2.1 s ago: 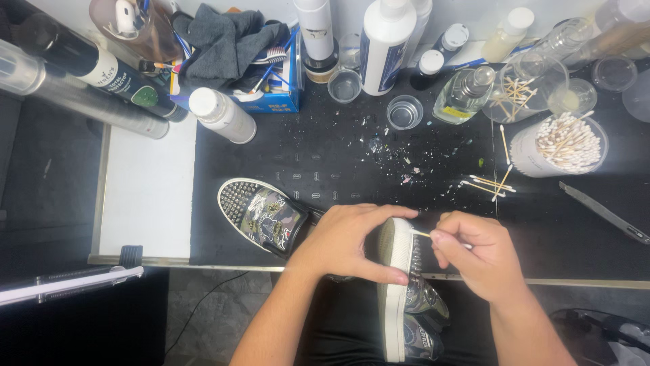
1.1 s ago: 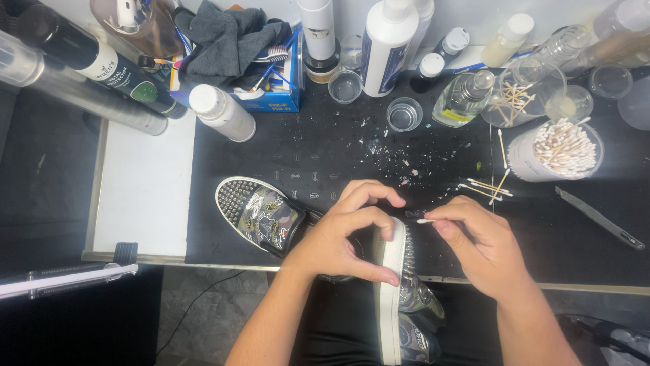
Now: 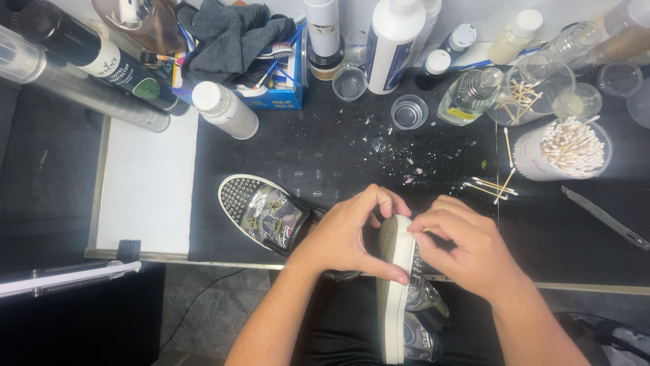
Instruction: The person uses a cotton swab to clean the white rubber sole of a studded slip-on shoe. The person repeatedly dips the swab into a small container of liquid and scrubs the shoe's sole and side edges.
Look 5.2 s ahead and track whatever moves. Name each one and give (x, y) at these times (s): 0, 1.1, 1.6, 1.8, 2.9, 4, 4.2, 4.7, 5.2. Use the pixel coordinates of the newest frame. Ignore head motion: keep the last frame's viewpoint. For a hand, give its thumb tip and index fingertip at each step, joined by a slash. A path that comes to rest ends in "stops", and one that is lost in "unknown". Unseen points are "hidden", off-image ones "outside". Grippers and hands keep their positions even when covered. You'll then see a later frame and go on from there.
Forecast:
wooden cotton swab: (431, 230) (431, 221) (438, 224) (435, 227) (436, 225) (437, 240) stops
left hand: (403, 284)/(382, 214) (402, 281)/(397, 202) (400, 280)/(405, 210) (401, 279)/(405, 213) (408, 287)/(408, 214) (409, 288)/(410, 228) (407, 289)/(411, 229) stops
right hand: (420, 237)/(416, 228) (420, 228)/(420, 218) (436, 226)/(430, 215) (434, 230)/(427, 220) (429, 228)/(426, 222) (421, 237)/(423, 237) stops

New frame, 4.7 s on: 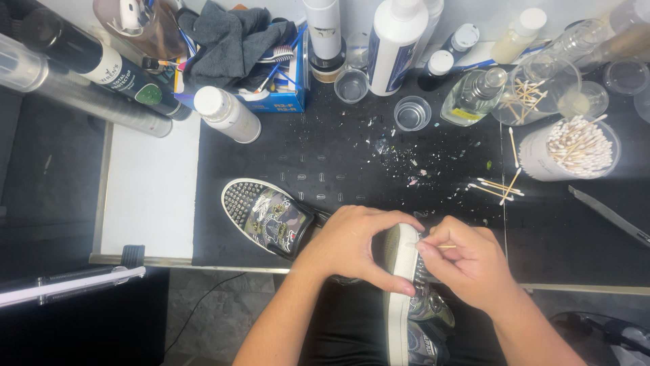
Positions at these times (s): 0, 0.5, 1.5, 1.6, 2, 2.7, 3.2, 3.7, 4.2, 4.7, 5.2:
studded camouflage slip-on shoe: (412, 295) (413, 297) (421, 294) (428, 301) (424, 300) (431, 294) (408, 305) (423, 290) (422, 290) (427, 287) (408, 299)
wooden cotton swab: (439, 246) (439, 242) (470, 208) (474, 208) (470, 219) (473, 227) (474, 221) (457, 143) (431, 117) (431, 117) (465, 180)
left hand: (411, 295)/(418, 231) (410, 294)/(419, 229) (455, 295)/(428, 215) (451, 303)/(442, 224) (399, 285)/(447, 242) (443, 286)/(428, 232) (417, 295)/(442, 244) (430, 292)/(422, 226) (483, 311)/(451, 230) (479, 288)/(456, 234) (434, 332)/(447, 259)
right hand: (422, 244)/(428, 245) (420, 241)/(430, 241) (472, 209)/(471, 208) (473, 214)/(472, 209) (482, 220)/(468, 224) (485, 218)/(469, 227) (481, 221)/(473, 220) (458, 144)/(463, 140) (426, 119)/(432, 116) (426, 118)/(431, 118) (472, 191)/(481, 192)

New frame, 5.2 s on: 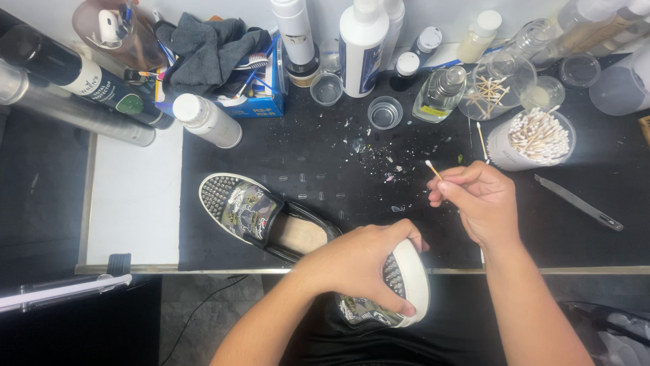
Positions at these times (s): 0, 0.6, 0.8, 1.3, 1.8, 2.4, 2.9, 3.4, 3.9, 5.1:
studded camouflage slip-on shoe: (386, 287) (383, 283) (382, 283) (378, 283) (378, 283) (378, 285) (376, 285) stops
studded camouflage slip-on shoe: (267, 219) (267, 219) (267, 219) (267, 219) (267, 219) (267, 219) (264, 209) (262, 199) (275, 207) (275, 207)
wooden cotton swab: (438, 175) (435, 233) (431, 232) (432, 235) (433, 238) (434, 240) (429, 227) (426, 230) (432, 237) (427, 241)
left hand: (411, 316)/(421, 248) (408, 297)/(416, 252) (410, 298)/(411, 259) (399, 298)/(409, 256) (402, 297)/(407, 256) (401, 295)/(406, 255) (403, 290)/(401, 255) (399, 294)/(410, 256) (402, 286)/(398, 252) (397, 292)/(397, 256)
right hand: (445, 185)/(453, 185) (431, 240)/(428, 234) (428, 237)/(424, 232) (426, 242)/(422, 236) (425, 243)/(426, 243) (425, 242)/(425, 244) (417, 230)/(417, 233) (420, 237)/(415, 236) (422, 240)/(422, 243) (414, 246)/(421, 248)

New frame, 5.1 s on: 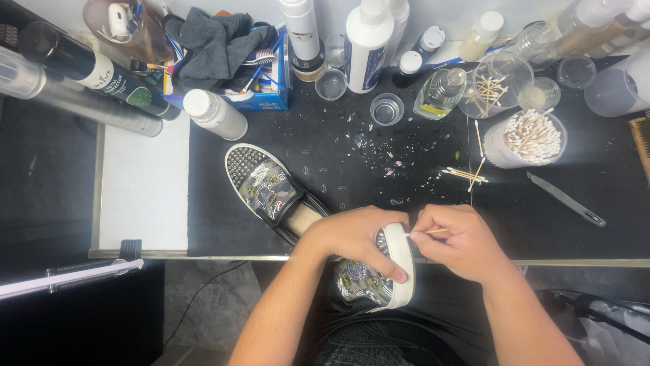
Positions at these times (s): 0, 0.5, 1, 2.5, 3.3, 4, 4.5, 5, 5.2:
studded camouflage slip-on shoe: (376, 271) (376, 275) (396, 267) (399, 266) stops
wooden cotton swab: (428, 233) (427, 230) (421, 227) (436, 247) (429, 232) (423, 230) (423, 234) (478, 141) (512, 80)
left hand: (398, 282)/(398, 248) (401, 286)/(398, 248) (425, 294)/(397, 227) (423, 293)/(411, 227) (428, 293)/(411, 225) stops
right hand: (415, 238)/(422, 240) (415, 234)/(417, 236) (416, 234)/(408, 227) (426, 253)/(427, 245) (426, 236)/(423, 234) (424, 240)/(423, 232) (422, 239)/(427, 235) (474, 141)/(477, 138) (507, 99)/(530, 70)

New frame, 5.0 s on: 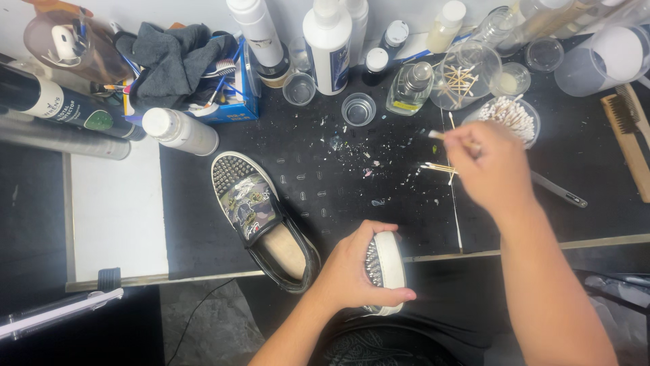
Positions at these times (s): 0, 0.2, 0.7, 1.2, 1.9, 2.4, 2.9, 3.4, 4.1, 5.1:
wooden cotton swab: (451, 139) (477, 75) hidden hidden hidden hidden hidden hidden hidden hidden
wooden cotton swab: (440, 169) (440, 169) (434, 166) (405, 161) (389, 126) (407, 127) (371, 104) (370, 113) (390, 159) (393, 231)
wooden cotton swab: hidden hidden (439, 162) (408, 159) (403, 128) (410, 129) hidden hidden (406, 140) (406, 140)
left hand: (410, 299)/(392, 228) (410, 298)/(392, 229) (409, 296)/(390, 227) (409, 298)/(393, 228) (407, 299)/(391, 229) (408, 299)/(391, 228) (408, 299)/(393, 228) (404, 306)/(384, 231) (398, 303)/(383, 234) (399, 304)/(385, 236)
right hand: (446, 139)/(450, 136) (475, 95)/(494, 65) (437, 167)/(437, 164) (407, 160)/(407, 158) (407, 137)/(405, 124) (405, 134)/(416, 126) (373, 116)/(381, 108) (369, 116)/(377, 116) (405, 160)/(399, 156) (398, 240)/(394, 229)

